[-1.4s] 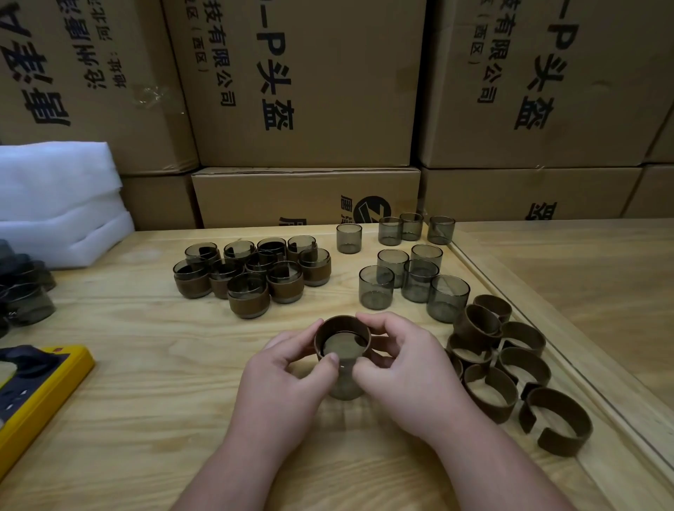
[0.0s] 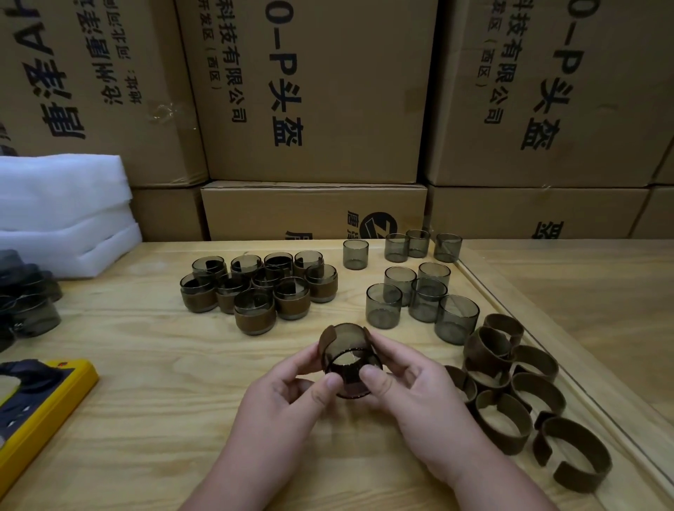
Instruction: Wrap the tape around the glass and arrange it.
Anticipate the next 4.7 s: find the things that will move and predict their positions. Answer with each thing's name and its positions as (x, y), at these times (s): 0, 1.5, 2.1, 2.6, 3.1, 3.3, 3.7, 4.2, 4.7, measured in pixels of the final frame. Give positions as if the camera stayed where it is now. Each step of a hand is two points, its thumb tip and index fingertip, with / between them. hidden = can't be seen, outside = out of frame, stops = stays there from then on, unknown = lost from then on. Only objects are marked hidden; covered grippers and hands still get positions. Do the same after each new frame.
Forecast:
smoked glass cup: (350, 363) (306, 363) (219, 317) stops
brown C-shaped band: (348, 346) (307, 374) (219, 326) stops
smoked glass cup: (383, 306) (383, 306) (383, 306) (383, 306) (377, 309) (362, 326) (337, 366) (351, 381) (364, 400)
left hand: (337, 388)/(326, 342) (324, 377)/(299, 340) (222, 344)/(185, 314) (321, 372)/(315, 373) (317, 374)/(314, 372) (337, 384)/(317, 343) (365, 397)/(349, 344) (354, 416)/(363, 356) (365, 430)/(382, 363)
right hand: (356, 370)/(362, 337) (368, 355)/(351, 373) (345, 367)/(337, 381) (345, 352)/(348, 329) (362, 325)/(378, 304) (354, 336)/(361, 331) (355, 376)/(358, 361) (325, 408)/(339, 361) (373, 352)/(364, 368)

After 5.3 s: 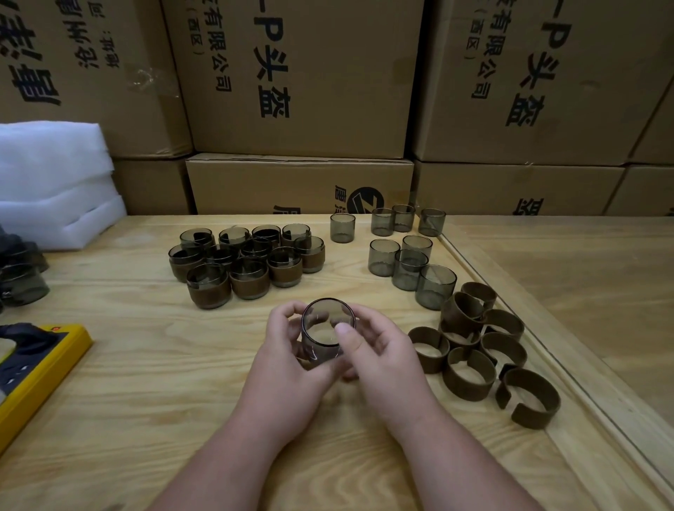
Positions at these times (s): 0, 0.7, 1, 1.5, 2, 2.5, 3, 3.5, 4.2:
smoked glass cup: (326, 330) (356, 350) (330, 338) (319, 331) (341, 311) (322, 327) (334, 342) (322, 339) (325, 338)
brown C-shaped band: (428, 349) (428, 349) (428, 349) (428, 349) (428, 349) (428, 349) (382, 331) (381, 315) (359, 307)
left hand: (356, 364)/(317, 311) (372, 395)/(348, 325) (335, 347)/(328, 310) (282, 314)/(313, 297) (289, 312)/(310, 304) (334, 339)/(303, 296) (349, 355)/(320, 302) (332, 348)/(311, 302) (335, 341)/(318, 296)
right hand: (333, 328)/(338, 309) (382, 300)/(351, 325) (346, 311)/(325, 332) (306, 358)/(324, 315) (325, 330)/(358, 297) (363, 317)/(374, 291) (373, 334)/(362, 304) (369, 342)/(362, 323) (360, 327)/(355, 318)

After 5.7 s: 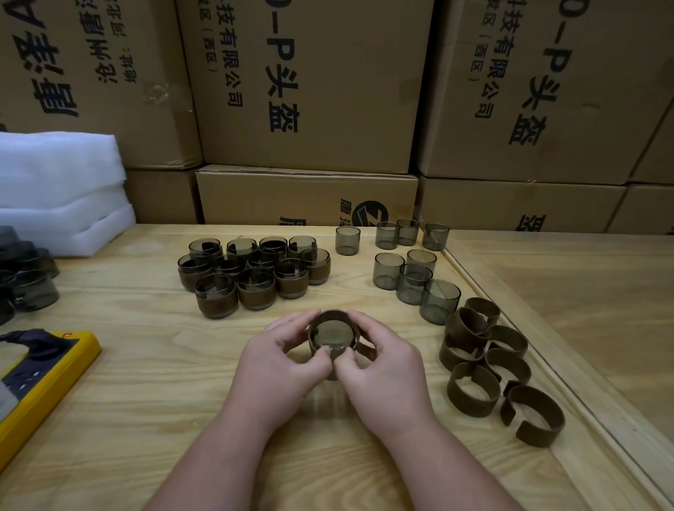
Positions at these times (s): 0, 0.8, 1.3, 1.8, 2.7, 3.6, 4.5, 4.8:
smoked glass cup: (334, 346) (333, 352) (339, 345) (359, 363) (335, 329) (346, 349) (313, 340) (269, 313)
brown C-shaped band: (334, 329) (335, 333) (343, 333) (355, 345) (335, 317) (337, 352) (313, 352) (270, 322)
left hand: (326, 352)/(325, 310) (323, 341)/(319, 312) (323, 355)/(322, 334) (349, 390)/(340, 329) (327, 347)/(321, 316) (368, 394)/(345, 322) (326, 359)/(292, 307) (277, 337)/(261, 301)
right hand: (345, 350)/(343, 308) (333, 354)/(346, 308) (347, 337)/(350, 321) (374, 317)/(349, 331) (348, 342)/(355, 313) (366, 325)/(360, 337) (395, 332)/(395, 321) (394, 332)/(389, 325)

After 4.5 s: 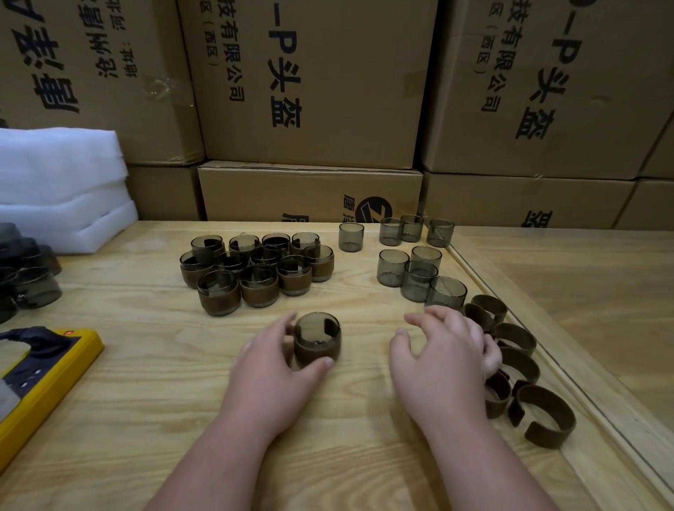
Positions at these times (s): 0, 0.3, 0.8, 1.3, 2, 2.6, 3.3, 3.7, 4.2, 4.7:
smoked glass cup: (317, 338) (272, 311) (249, 305) stops
brown C-shaped band: (317, 350) (273, 320) (251, 314) stops
smoked glass cup: (445, 294) (445, 294) (445, 294) (447, 296) (341, 334) (311, 360) (336, 346) (359, 354) (363, 365) (343, 342)
left hand: (330, 358)/(295, 304) (280, 335)/(264, 298) (307, 349)/(296, 321) (320, 361)/(316, 340) (353, 385)/(323, 313) (315, 335)/(314, 330) (363, 375)/(322, 323) (371, 385)/(357, 323) (374, 394)/(370, 329) (368, 368)/(342, 313)
right hand: (400, 330)/(400, 319) (399, 331)/(394, 323) (372, 345)/(368, 333) (386, 322)/(402, 298) (365, 336)/(364, 343) (343, 352)/(335, 340) (358, 351)/(350, 335) (347, 363)/(357, 322) (379, 324)/(367, 342) (350, 344)/(356, 338)

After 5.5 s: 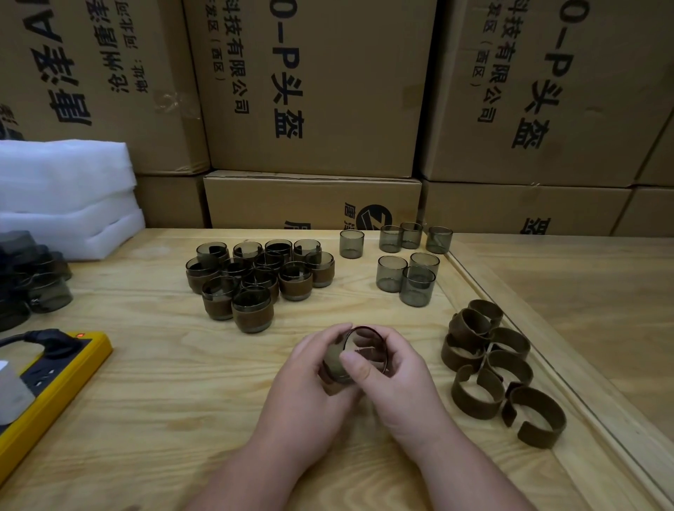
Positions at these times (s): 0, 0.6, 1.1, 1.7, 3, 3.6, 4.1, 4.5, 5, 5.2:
smoked glass cup: (356, 356) (356, 362) (366, 364) (340, 346) (342, 356) (342, 357) (342, 357) (342, 357) (342, 357) (344, 349)
brown C-shaped band: (478, 392) (478, 392) (478, 392) (469, 377) (398, 356) (360, 318) (338, 327) (339, 328) (342, 329) (342, 332)
left hand: (364, 382)/(360, 330) (370, 390)/(368, 334) (384, 407)/(369, 335) (359, 365)/(318, 308) (334, 360)/(330, 326) (335, 348)/(321, 306) (338, 350)/(324, 319) (341, 352)/(323, 329) (334, 359)/(327, 317) (333, 358)/(328, 318)
right hand: (342, 357)/(351, 333) (351, 350)/(359, 326) (418, 330)/(405, 332) (386, 344)/(391, 340) (380, 354)/(388, 345) (369, 337)/(356, 335) (355, 344)/(356, 322) (346, 357)/(358, 314) (354, 362)/(355, 317) (355, 358)/(347, 322)

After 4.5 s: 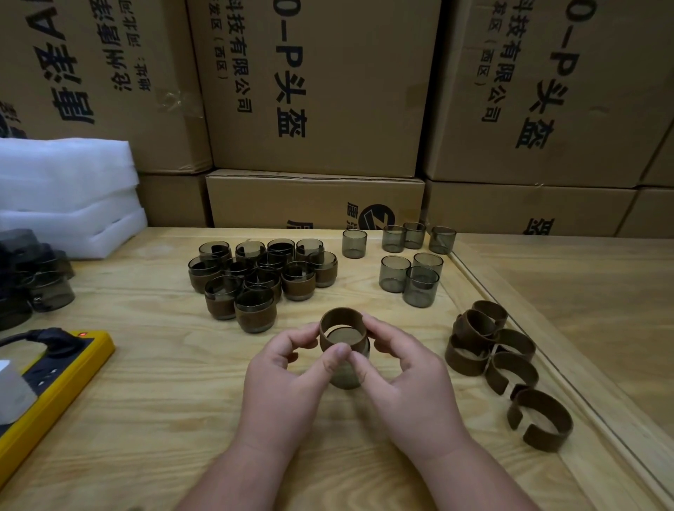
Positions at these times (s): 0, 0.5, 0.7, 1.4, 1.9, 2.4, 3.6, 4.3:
smoked glass cup: (347, 360) (347, 360) (349, 350) (347, 359) (364, 353) (354, 340) (360, 358) (365, 364)
brown C-shaped band: (343, 329) (346, 330) (347, 333) (346, 341) (361, 339) (353, 329) (360, 369) (365, 377)
left hand: (346, 353)/(327, 329) (338, 360)/(331, 318) (337, 359)/(331, 318) (329, 346)/(341, 327) (355, 386)/(346, 328) (339, 357)/(335, 330) (341, 351)/(346, 376) (330, 344)/(339, 365)
right hand: (350, 359)/(363, 315) (358, 363)/(359, 318) (359, 359)/(351, 322) (340, 369)/(358, 323) (372, 341)/(368, 337) (363, 357)/(370, 328) (375, 337)/(370, 353) (431, 330)/(444, 317)

